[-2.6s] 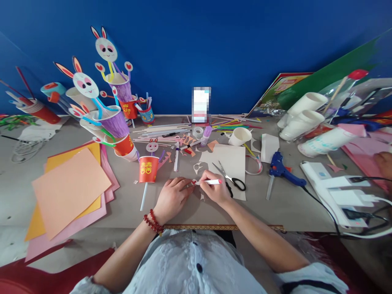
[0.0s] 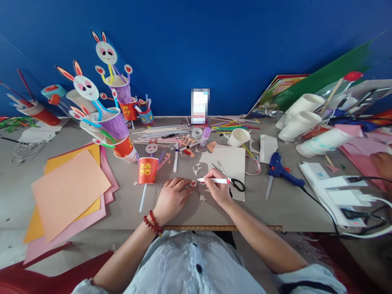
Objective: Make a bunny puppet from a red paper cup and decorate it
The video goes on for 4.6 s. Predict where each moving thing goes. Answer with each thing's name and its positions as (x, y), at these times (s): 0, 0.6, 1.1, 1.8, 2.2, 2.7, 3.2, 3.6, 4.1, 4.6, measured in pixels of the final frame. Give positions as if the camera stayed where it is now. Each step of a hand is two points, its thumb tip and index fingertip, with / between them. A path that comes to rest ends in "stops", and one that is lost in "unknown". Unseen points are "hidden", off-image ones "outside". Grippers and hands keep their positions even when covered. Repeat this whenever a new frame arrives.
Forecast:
white marker with red end: (214, 180) (209, 182) (214, 179) (231, 174) (217, 175) (231, 178) (230, 177) (231, 184) (234, 191) (224, 191)
red marker cap: (187, 153) (187, 153) (187, 153) (187, 153) (187, 153) (187, 153) (190, 157) (193, 162) (204, 190) (194, 191)
left hand: (189, 192)/(195, 188) (190, 192)/(195, 189) (189, 192)/(195, 187) (188, 192)/(185, 200) (182, 188)/(189, 183) (186, 169)/(191, 170) (191, 152)/(196, 150) (192, 160)/(192, 160) (206, 188)/(203, 186) (199, 195)/(198, 186)
right hand: (206, 178)/(207, 184) (203, 180)/(205, 186) (205, 175)/(204, 177) (226, 172)/(221, 168) (213, 174)/(206, 168) (222, 172)/(220, 170) (225, 172)/(223, 173) (227, 178)/(223, 182) (228, 182)/(226, 191) (219, 184)/(216, 192)

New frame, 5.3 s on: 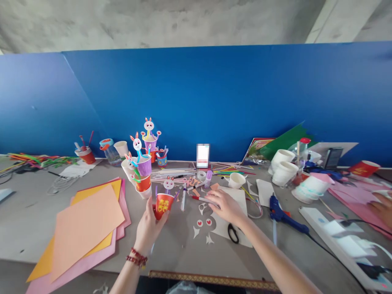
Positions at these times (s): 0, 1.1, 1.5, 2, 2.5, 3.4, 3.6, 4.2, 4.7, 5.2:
red paper cup bunny puppet: (163, 207) (189, 234) (189, 235) (190, 235) (190, 232) (190, 235) (191, 234) (188, 231) (190, 232) (193, 234)
left hand: (166, 210)/(154, 195) (193, 247)/(181, 210) (193, 249)/(182, 212) (192, 249)/(183, 210) (192, 246)/(185, 211) (193, 248)/(186, 214) (192, 249)/(186, 215) (191, 244)/(179, 212) (172, 206)/(177, 208) (183, 208)/(181, 214)
right hand: (209, 205)/(204, 200) (214, 213)/(211, 218) (210, 212)/(213, 220) (212, 215)/(208, 219) (210, 213)/(211, 216) (211, 218)/(209, 222) (212, 218)/(211, 220) (210, 229)/(208, 217) (198, 232)/(206, 239) (199, 233)/(205, 238)

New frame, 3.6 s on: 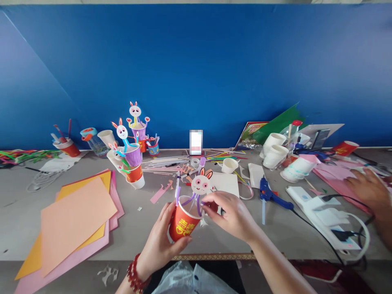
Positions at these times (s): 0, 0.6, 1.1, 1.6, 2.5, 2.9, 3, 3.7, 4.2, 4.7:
left hand: (186, 234)/(179, 203) (185, 229)/(172, 200) (163, 196)/(169, 197) (175, 196)/(174, 203) (174, 196)/(170, 204) (168, 193)/(172, 203) (167, 194)/(170, 204) (167, 190)/(167, 201) (169, 197)/(169, 205) (170, 196)/(172, 199)
right hand: (205, 205)/(204, 206) (203, 215)/(201, 204) (192, 219)/(199, 224) (192, 219)/(199, 223) (193, 220)/(200, 222) (191, 221)/(196, 221) (190, 221)/(197, 221) (185, 218)/(192, 219) (186, 217)/(195, 219) (189, 216)/(197, 219)

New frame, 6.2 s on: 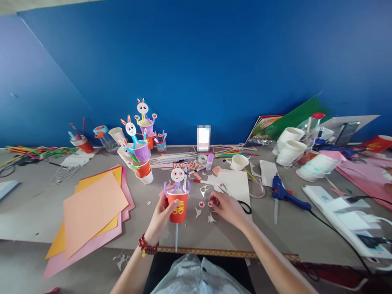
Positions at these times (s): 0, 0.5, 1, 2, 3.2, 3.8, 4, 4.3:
red paper cup bunny puppet: (178, 207) (179, 207) (178, 206) (178, 204) (188, 201) stops
round white paper cutout with red heart: (210, 203) (212, 202) (215, 201) (210, 203) (188, 202) (185, 201) (187, 202) (196, 210)
left hand: (177, 199)/(173, 185) (175, 199)/(173, 185) (176, 198)/(174, 187) (175, 198)/(167, 186) (186, 203)/(187, 199) (187, 204)/(185, 199) (187, 204)/(187, 199) (196, 213)/(197, 205)
right hand: (215, 203)/(211, 202) (215, 198)/(213, 200) (222, 205)/(215, 206) (217, 205)/(211, 206) (217, 203)/(211, 202) (258, 196)/(255, 198) (259, 192)/(259, 195) (261, 194)/(257, 194)

